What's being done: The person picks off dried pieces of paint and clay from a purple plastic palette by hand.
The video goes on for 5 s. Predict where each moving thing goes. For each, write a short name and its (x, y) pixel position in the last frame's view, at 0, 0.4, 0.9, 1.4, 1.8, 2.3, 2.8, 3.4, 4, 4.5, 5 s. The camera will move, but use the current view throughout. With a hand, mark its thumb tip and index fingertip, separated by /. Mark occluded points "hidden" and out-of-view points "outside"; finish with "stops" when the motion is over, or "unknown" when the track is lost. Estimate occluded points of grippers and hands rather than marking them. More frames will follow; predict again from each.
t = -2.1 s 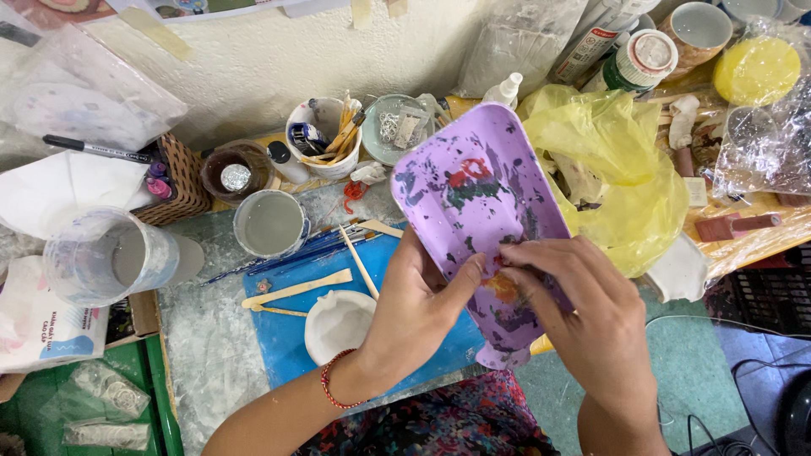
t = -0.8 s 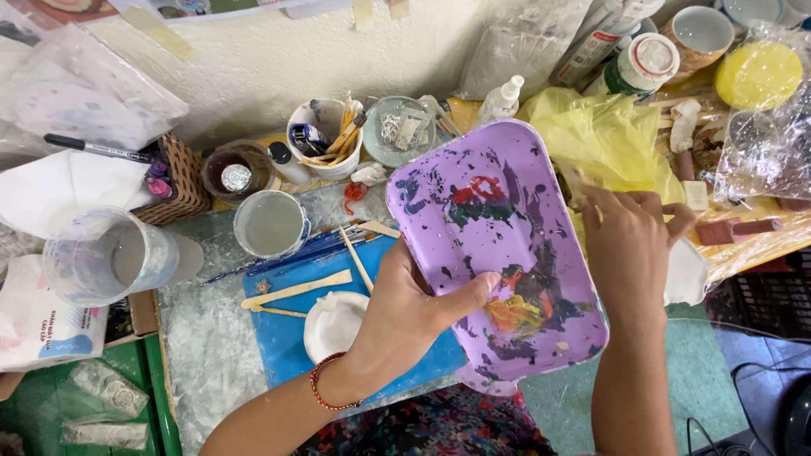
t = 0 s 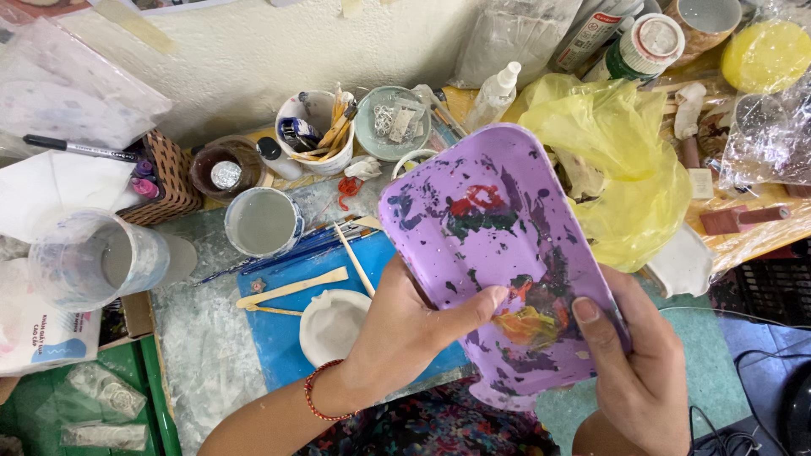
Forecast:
purple paint-stained plastic palette: (503, 263) (503, 263) (506, 267) (505, 266) (503, 273) (503, 277) (502, 279) (501, 266) (519, 249) (518, 249) (513, 253)
left hand: (498, 299)/(494, 258) (501, 302)/(488, 244) (503, 306)/(494, 255) (506, 306)/(497, 260) (498, 310)/(493, 269) (501, 309)/(494, 265) (503, 310)/(496, 269) (495, 296)/(480, 238) (498, 322)/(496, 256) (507, 310)/(503, 266) (507, 321)/(518, 289)
right hand: (582, 303)/(575, 269) (583, 314)/(585, 277) (583, 324)/(584, 291) (578, 323)/(579, 293) (578, 330)/(579, 301) (577, 335)/(579, 305) (576, 339)/(578, 309) (579, 307)/(604, 264) (600, 303)/(635, 257) (598, 310)/(644, 281) (596, 318)/(639, 294)

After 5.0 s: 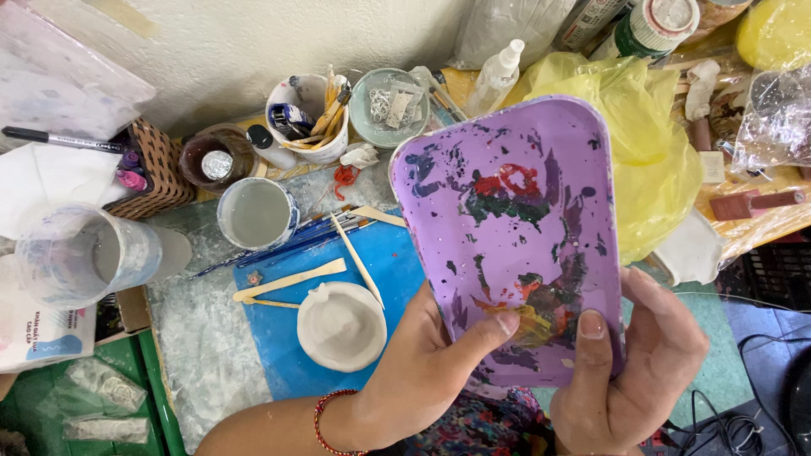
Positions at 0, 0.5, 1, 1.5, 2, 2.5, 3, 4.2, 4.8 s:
purple paint-stained plastic palette: (514, 246) (513, 249) (510, 254) (494, 239) (485, 236) (475, 227) (301, 229) outside outside
left hand: (508, 318)/(519, 283) (507, 325)/(507, 277) (498, 324)/(498, 277) (467, 310)/(476, 269) (473, 310)/(472, 259) (471, 298)/(469, 247) (255, 290)/(319, 243) outside/(10, 252) outside
right hand: (602, 313)/(648, 288) (595, 315)/(638, 284) (591, 317)/(635, 287) (513, 306)/(558, 248) (503, 296)/(545, 211) (503, 284)/(540, 206) (404, 285)/(380, 201) (166, 324)/(38, 123) (157, 382)/(4, 360)

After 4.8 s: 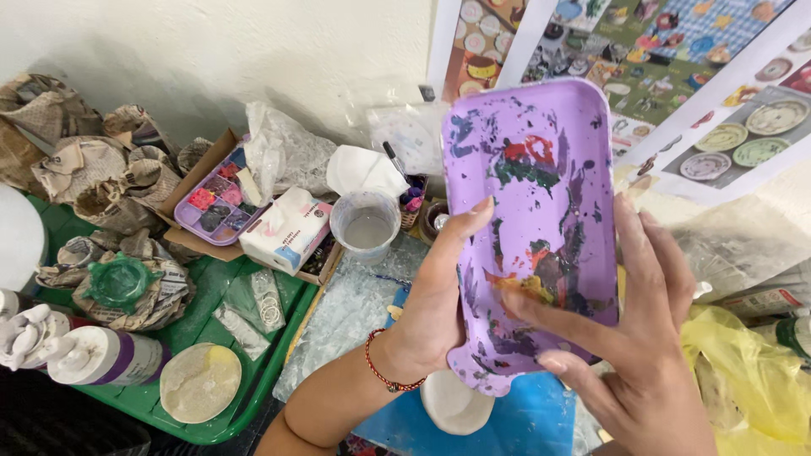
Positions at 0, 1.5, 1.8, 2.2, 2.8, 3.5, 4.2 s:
purple paint-stained plastic palette: (532, 232) (534, 257) (535, 257) (529, 251) (535, 257) (549, 283) (522, 267)
left hand: (481, 209)/(546, 211) (486, 260)/(542, 256) (491, 250)/(550, 244) (499, 259)/(554, 249) (496, 259)/(541, 237) (508, 253)/(556, 241) (477, 254)/(533, 231)
right hand: (535, 344)/(523, 291) (555, 320)/(572, 310) (562, 324)/(585, 311) (539, 323)/(559, 301) (542, 316)/(569, 299) (770, 372)/(789, 368) (638, 357)/(654, 319)

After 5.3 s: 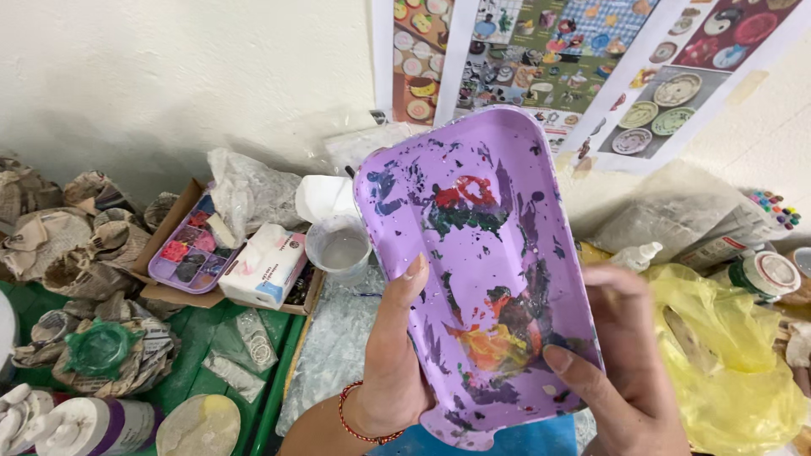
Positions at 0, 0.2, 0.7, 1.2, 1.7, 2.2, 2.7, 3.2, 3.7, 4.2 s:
purple paint-stained plastic palette: (479, 275) (480, 280) (477, 278) (474, 271) (482, 284) (496, 295) (501, 294) (497, 294) (493, 292) (457, 259)
left hand: (414, 272)/(449, 239) (410, 268)/(441, 248) (419, 275)/(471, 237) (427, 282)/(466, 249) (436, 287)/(467, 252) (452, 299)/(482, 267) (462, 296)/(492, 268) (453, 295)/(484, 286) (452, 301)/(491, 297) (416, 260)/(444, 237)
right hand: (555, 358)/(580, 281) (541, 369)/(558, 283) (529, 360)/(554, 283) (523, 340)/(570, 282) (543, 348)/(550, 307) (548, 370)/(543, 296) (537, 374)/(529, 328) (534, 372)/(524, 322) (529, 372)/(521, 324) (551, 334)/(578, 271)

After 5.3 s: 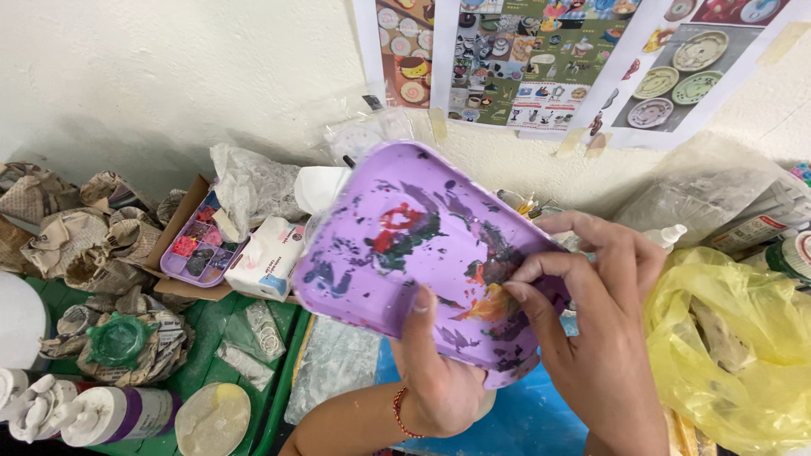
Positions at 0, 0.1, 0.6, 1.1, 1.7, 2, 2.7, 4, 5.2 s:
purple paint-stained plastic palette: (437, 260) (431, 263) (430, 258) (449, 261) (439, 247) (435, 245) (447, 238) (452, 224) (476, 233)
left hand: (425, 293)/(441, 245) (409, 289)/(428, 244) (409, 284)/(409, 235) (435, 289)/(441, 243) (422, 269)/(418, 230) (418, 266)/(415, 228) (434, 270)/(435, 241) (421, 248)/(429, 213) (438, 240)/(444, 209)
right hand: (515, 288)/(526, 276) (513, 290)/(526, 277) (514, 299)/(532, 270) (522, 300)/(540, 272) (518, 287)/(527, 271) (519, 286)/(527, 269) (535, 279)/(553, 279) (544, 294)/(553, 268) (645, 298)/(677, 295)

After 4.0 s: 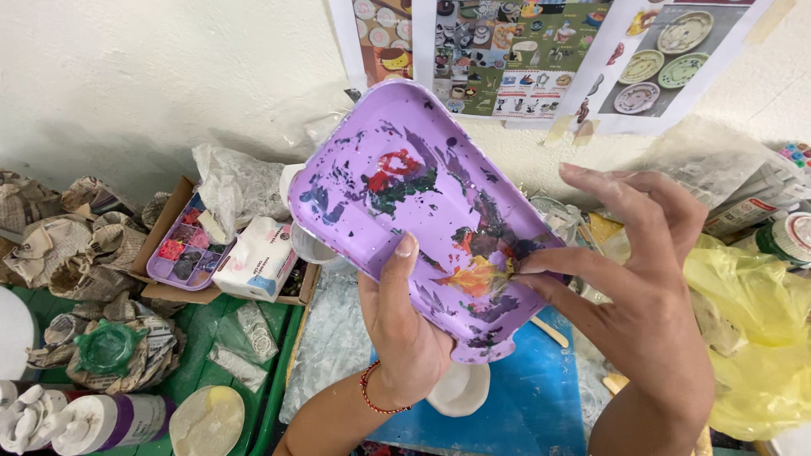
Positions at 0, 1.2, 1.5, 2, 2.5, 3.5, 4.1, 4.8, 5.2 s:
purple paint-stained plastic palette: (432, 219) (457, 228) (488, 233) (521, 235) (458, 249) (388, 257) (380, 264) (405, 257) (415, 259)
left hand: (400, 244)/(410, 208) (418, 235)/(425, 204) (448, 232)/(455, 204) (487, 242)/(489, 212) (431, 271)/(438, 228) (386, 292)/(375, 247) (378, 287)/(378, 239) (396, 288)/(386, 240) (440, 301)/(427, 274)
right hand: (525, 287)/(533, 260) (625, 289)/(657, 285) (716, 299)/(706, 267) (769, 322)/(754, 304) (554, 308)/(565, 275) (480, 273)/(481, 255) (472, 272)/(476, 254) (491, 263)/(539, 193) (502, 269)/(524, 248)

